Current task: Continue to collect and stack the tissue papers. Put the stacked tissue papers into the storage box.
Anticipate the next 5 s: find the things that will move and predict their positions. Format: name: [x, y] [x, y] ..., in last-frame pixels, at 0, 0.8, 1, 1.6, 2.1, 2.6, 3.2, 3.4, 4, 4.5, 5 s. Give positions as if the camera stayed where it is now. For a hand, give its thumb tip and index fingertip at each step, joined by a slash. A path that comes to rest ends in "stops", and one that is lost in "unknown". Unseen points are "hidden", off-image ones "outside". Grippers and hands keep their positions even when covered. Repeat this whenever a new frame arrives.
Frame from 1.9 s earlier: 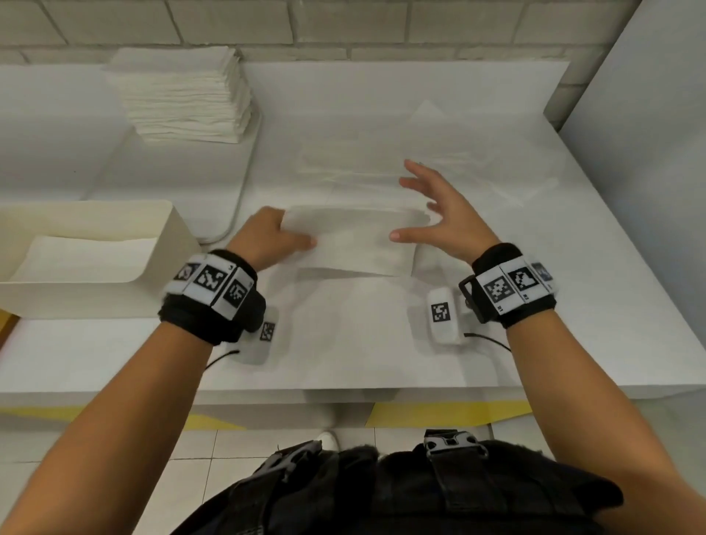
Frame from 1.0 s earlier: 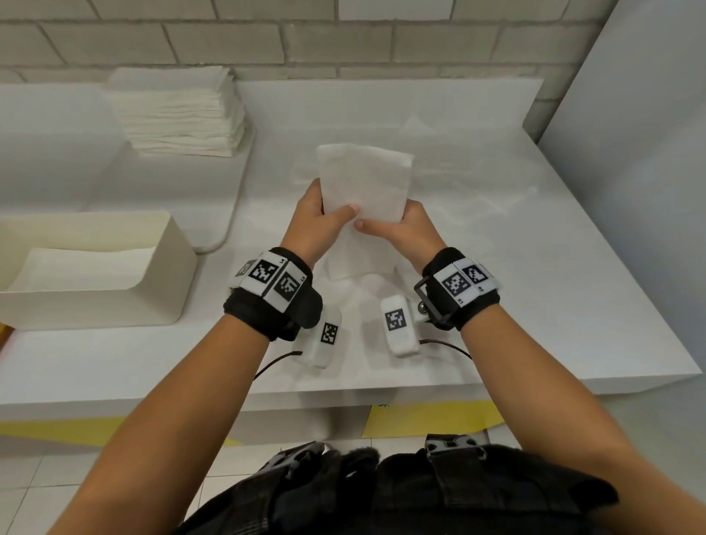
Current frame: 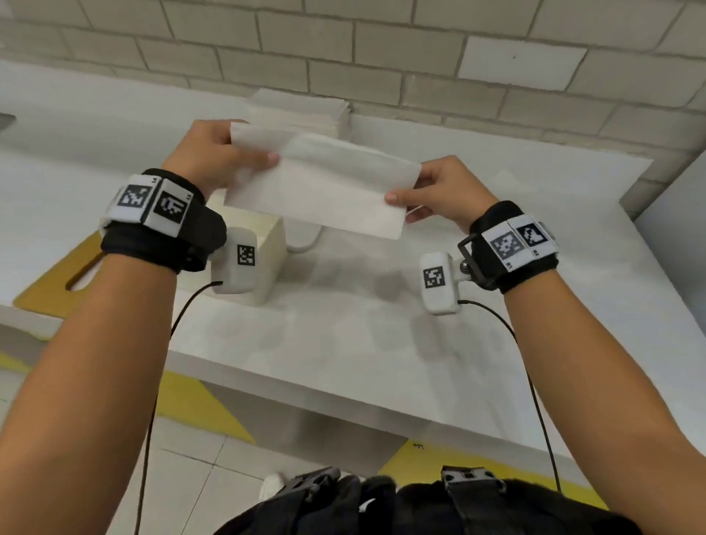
bunch of white tissue papers: [322, 183] [218, 238] [210, 245] [217, 251] stops
bunch of white tissue papers: hidden hidden hidden hidden hidden [457, 251] [479, 258] [480, 253] [474, 210] [464, 198] [465, 207]
left hand: [277, 157]/[272, 146] [172, 226]/[180, 213] [170, 220]/[166, 210] [206, 196]/[207, 185] [385, 145]/[384, 149] [440, 249]/[428, 244] [466, 270]/[462, 265] [459, 241]/[460, 234] [461, 184]/[474, 166] [455, 147]/[456, 137] [429, 201]/[431, 184]
right hand: [387, 199]/[386, 189] [240, 242]/[257, 234] [245, 244]/[249, 232] [238, 218]/[257, 211] [459, 229]/[462, 227] [479, 274]/[495, 251] [501, 263]/[509, 264] [521, 239]/[518, 230] [528, 162]/[506, 153] [476, 174]/[477, 184] [488, 193]/[489, 194]

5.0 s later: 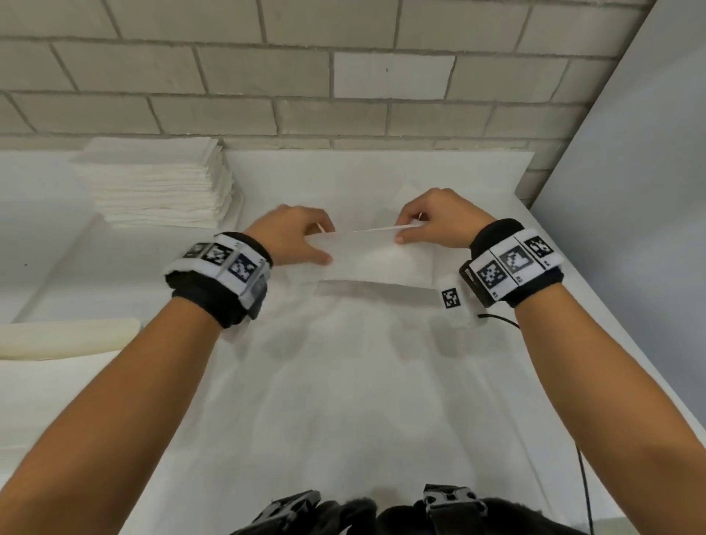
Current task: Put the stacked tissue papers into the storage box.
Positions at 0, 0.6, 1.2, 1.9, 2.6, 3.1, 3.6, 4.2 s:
bunch of white tissue papers: [373, 257] [357, 218] [320, 262] [253, 262] [292, 280] [296, 277] [302, 277] [346, 278]
left hand: [332, 257]/[330, 234] [342, 234]/[301, 182] [311, 228]/[317, 226] [248, 246]/[246, 234] [277, 258]/[209, 228] [283, 260]/[254, 214] [286, 257]/[241, 217] [336, 223]/[337, 246]
right hand: [394, 236]/[395, 234] [376, 190]/[371, 166] [326, 255]/[317, 236] [349, 259]/[358, 222] [369, 179]/[371, 185] [351, 262]/[361, 240] [364, 241]/[369, 244] [342, 246]/[338, 243]

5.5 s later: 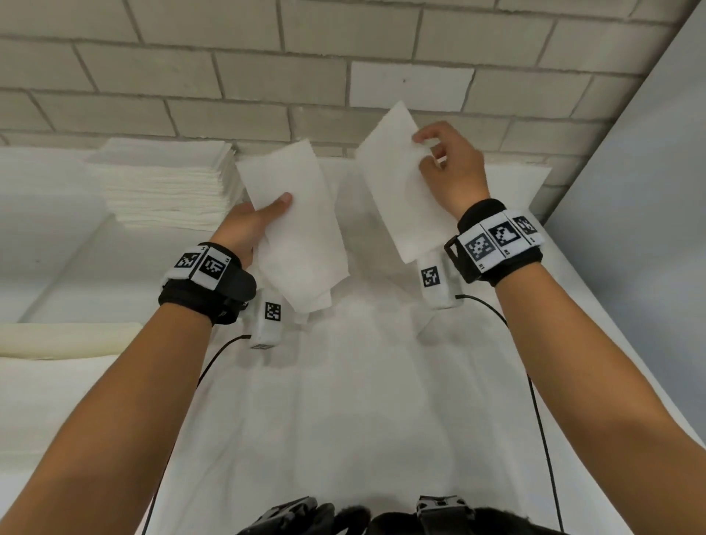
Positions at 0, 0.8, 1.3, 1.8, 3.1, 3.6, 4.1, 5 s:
bunch of white tissue papers: [296, 226] [276, 236] [335, 262] [345, 248] [344, 310] [342, 312] [348, 311] [353, 275]
left hand: [291, 195]/[293, 196] [278, 213]/[221, 166] [328, 225]/[334, 222] [331, 232]/[313, 205] [313, 308]/[307, 291] [312, 308]/[303, 276] [323, 331]/[306, 285] [359, 260]/[333, 236]
right hand: [429, 160]/[412, 138] [389, 211]/[381, 185] [346, 213]/[341, 223] [329, 243]/[363, 169] [391, 304]/[392, 278] [384, 308]/[388, 279] [377, 318]/[382, 291] [355, 261]/[359, 238]

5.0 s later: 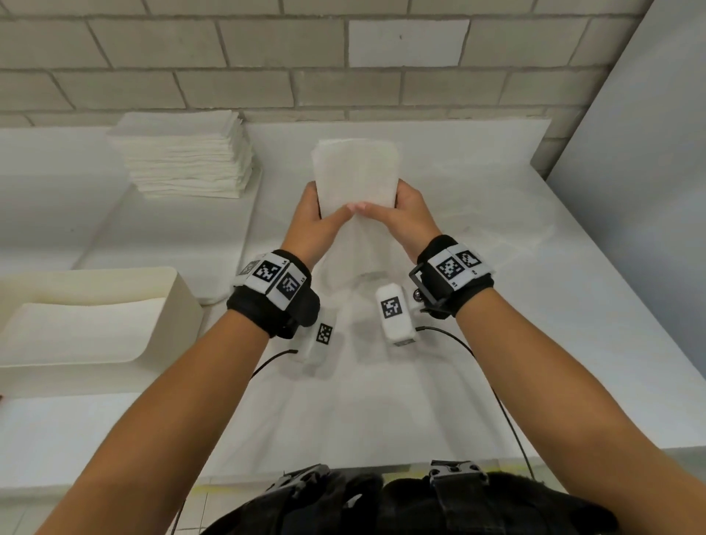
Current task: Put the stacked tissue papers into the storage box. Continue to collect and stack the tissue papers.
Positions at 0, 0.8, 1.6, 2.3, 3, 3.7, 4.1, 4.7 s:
bunch of white tissue papers: [357, 207] [356, 232] [301, 230] [16, 295] [79, 324] [91, 327] stops
left hand: [363, 199]/[338, 182] [345, 227]/[334, 208] [271, 221]/[266, 219] outside [44, 297]/[41, 294] [192, 198]/[204, 194] [326, 216]/[317, 220] [332, 228]/[334, 226]
right hand: [359, 204]/[362, 183] [361, 241]/[359, 222] [329, 215]/[333, 214] [84, 270]/[100, 267] [143, 317]/[154, 300] [221, 203]/[226, 194] [404, 250]/[407, 245] [370, 254]/[382, 252]

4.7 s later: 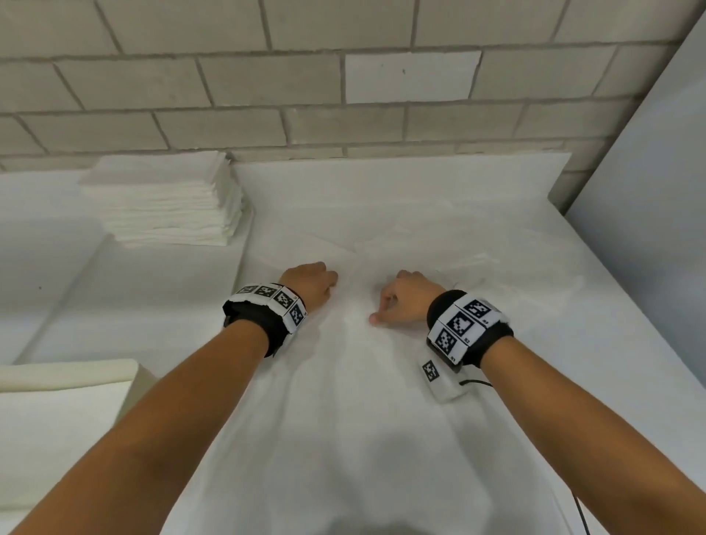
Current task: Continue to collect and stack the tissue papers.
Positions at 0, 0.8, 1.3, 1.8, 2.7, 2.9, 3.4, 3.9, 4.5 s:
bunch of white tissue papers: [359, 292] [369, 250] [314, 257] [293, 268] [313, 239] [233, 206] [308, 245] [200, 228] [238, 255]
left hand: [329, 284]/[331, 278] [344, 250]/[340, 226] [288, 244]/[290, 238] [280, 250]/[254, 231] [294, 218]/[277, 236] [230, 192]/[225, 184] [301, 217]/[293, 183] [177, 204]/[174, 189] [233, 230]/[236, 219]
right hand: [371, 319]/[385, 313] [368, 252]/[374, 221] [372, 297]/[400, 296] [388, 235]/[390, 241] [348, 257]/[348, 244] [379, 206]/[365, 205] [302, 179]/[299, 170] [319, 279]/[339, 245] [339, 253]/[343, 248]

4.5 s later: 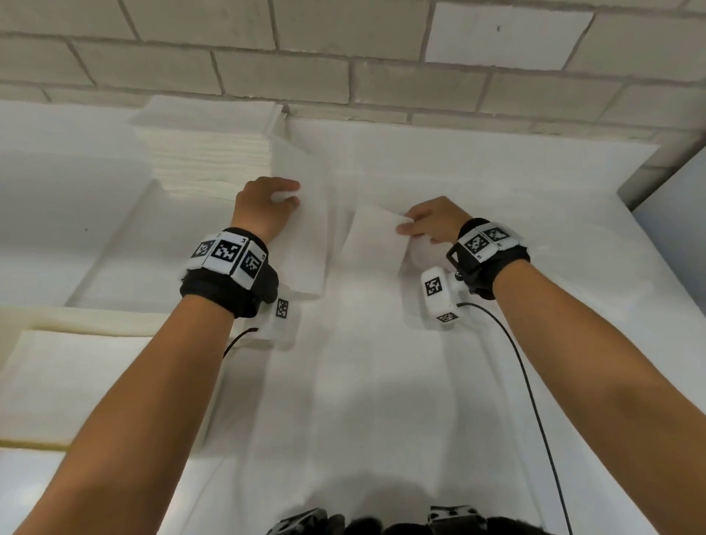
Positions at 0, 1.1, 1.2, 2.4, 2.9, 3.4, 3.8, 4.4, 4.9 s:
bunch of white tissue papers: [296, 218] [252, 181] [251, 185] [380, 206] [396, 259] [447, 255] [443, 229] [416, 285] [418, 309]
left hand: [294, 191]/[297, 180] [226, 148]/[208, 119] [223, 155]/[193, 106] [381, 189]/[381, 196] [439, 224]/[423, 214] [460, 227]/[448, 194] [427, 209]/[345, 155] [398, 302]/[375, 264] [379, 319]/[372, 296]
right hand: [397, 229]/[399, 223] [365, 249]/[386, 230] [368, 269]/[388, 240] [401, 208]/[403, 181] [432, 199]/[406, 193] [461, 196]/[436, 156] [471, 246]/[460, 221] [484, 286]/[486, 273] [470, 318]/[478, 288]

